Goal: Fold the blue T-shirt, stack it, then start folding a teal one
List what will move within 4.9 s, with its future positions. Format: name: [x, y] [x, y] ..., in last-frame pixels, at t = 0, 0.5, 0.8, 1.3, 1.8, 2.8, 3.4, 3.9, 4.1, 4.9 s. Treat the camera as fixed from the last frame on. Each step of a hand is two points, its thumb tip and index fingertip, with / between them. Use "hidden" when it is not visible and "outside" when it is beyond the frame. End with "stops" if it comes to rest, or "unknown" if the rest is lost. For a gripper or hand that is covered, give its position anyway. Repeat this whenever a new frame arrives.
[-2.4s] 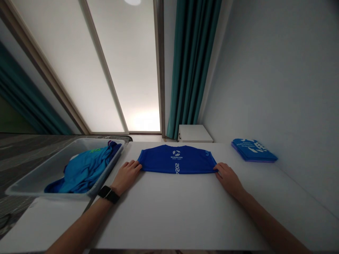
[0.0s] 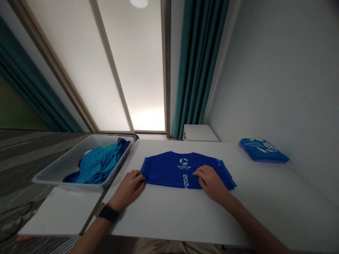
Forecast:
left hand: [144, 182]/[146, 182] [142, 184]/[144, 182] [144, 193]/[148, 191] [142, 197]/[145, 195] [137, 194]/[140, 196] [139, 185]/[145, 173] [138, 194]/[141, 196] [141, 179]/[145, 174] [150, 179]/[152, 165] [145, 186]/[146, 169]
right hand: [201, 177]/[193, 176] [152, 173]/[150, 165] [156, 178]/[154, 167] [151, 164]/[147, 160] [149, 163]/[149, 162] [148, 189]/[144, 177] [150, 195]/[150, 194] [157, 176]/[154, 178] [167, 169]/[163, 166] [148, 163]/[148, 162]

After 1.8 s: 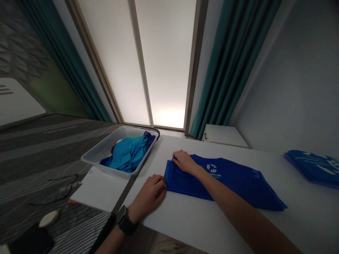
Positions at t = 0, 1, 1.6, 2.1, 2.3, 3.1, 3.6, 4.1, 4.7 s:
left hand: [164, 190]/[166, 192] [164, 181]/[170, 169] [164, 189]/[166, 192] [167, 175]/[171, 171] [176, 177]/[178, 163] [170, 182]/[171, 166] stops
right hand: [174, 160]/[173, 159] [174, 187]/[170, 173] [175, 193]/[175, 192] [184, 176]/[180, 176] [194, 170]/[188, 165] [172, 160]/[171, 158] [172, 158]/[171, 158] [175, 181]/[166, 173] [173, 171]/[168, 161]

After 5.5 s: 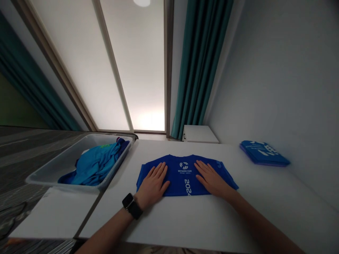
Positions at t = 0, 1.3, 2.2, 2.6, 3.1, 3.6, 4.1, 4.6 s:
royal blue T-shirt: [185, 176] [179, 175] [177, 174] [178, 175] [179, 174] [179, 175] stops
left hand: [169, 182]/[170, 166] [170, 175]/[173, 165] [215, 164]/[215, 164] [214, 163]/[214, 164] [217, 163]/[216, 164] [215, 180]/[215, 168] [185, 181]/[183, 167] [157, 166]/[157, 157]
right hand: [196, 176]/[194, 164] [225, 171]/[219, 167] [230, 188]/[226, 188] [233, 192]/[229, 192] [228, 190]/[230, 194] [225, 183]/[216, 172] [209, 179]/[208, 167] [215, 166]/[213, 160]

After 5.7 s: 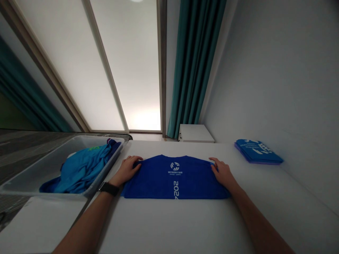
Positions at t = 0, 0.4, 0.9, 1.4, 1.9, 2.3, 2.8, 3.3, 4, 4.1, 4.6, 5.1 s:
left hand: [140, 164]/[142, 161] [140, 164]/[142, 163] [137, 165]/[140, 164] [142, 164]/[145, 161] [141, 165]/[144, 163] [138, 164]/[140, 164] [133, 170]/[134, 170] [139, 164]/[140, 165] [141, 162]/[141, 164] [141, 162]/[141, 164] [138, 161]/[139, 162] [180, 182]/[181, 167]
right hand: [212, 165]/[209, 160] [211, 165]/[206, 162] [214, 167]/[208, 164] [213, 167]/[206, 164] [212, 167]/[207, 164] [214, 167]/[210, 165] [219, 174]/[218, 174] [211, 164]/[208, 164] [215, 165]/[214, 165] [213, 165]/[212, 168] [216, 161]/[211, 161] [183, 181]/[179, 168]

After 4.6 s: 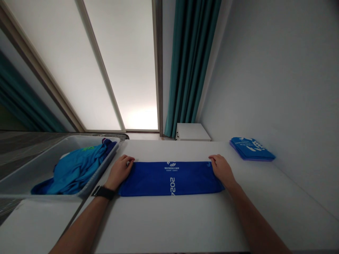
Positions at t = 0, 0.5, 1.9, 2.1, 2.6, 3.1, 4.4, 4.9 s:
royal blue T-shirt: [172, 179] [172, 178] [172, 176] [172, 176] [172, 176] [172, 176] [187, 173] [189, 174]
left hand: [134, 160]/[135, 161] [176, 180]/[177, 166] [149, 175]/[146, 163] [145, 174]/[141, 162] [142, 172]/[139, 161] [142, 171]/[139, 161] [141, 170]/[145, 163] [143, 171]/[148, 164]
right hand: [212, 159]/[207, 159] [179, 179]/[175, 166] [192, 172]/[190, 162] [192, 172]/[190, 162] [191, 171]/[190, 161] [180, 168]/[181, 157] [170, 172]/[171, 160] [149, 182]/[150, 168]

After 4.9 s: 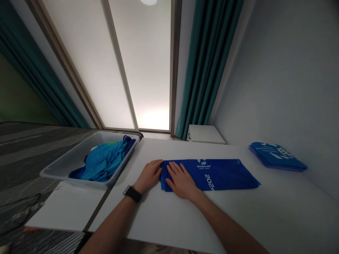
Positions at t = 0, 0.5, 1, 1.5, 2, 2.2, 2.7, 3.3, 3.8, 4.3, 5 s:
left hand: [160, 168]/[165, 162] [165, 159]/[165, 162] [165, 160]/[164, 162] [164, 159]/[165, 160] [163, 186]/[168, 161] [164, 190]/[167, 162] unknown
right hand: [166, 179]/[167, 166] [165, 179]/[165, 167] [164, 184]/[163, 171] [166, 183]/[163, 171] [167, 188]/[167, 189] [166, 193]/[166, 189] [166, 189]/[167, 191] [166, 189]/[165, 173] [165, 189]/[166, 172] [164, 190]/[167, 171] [187, 167]/[190, 157]

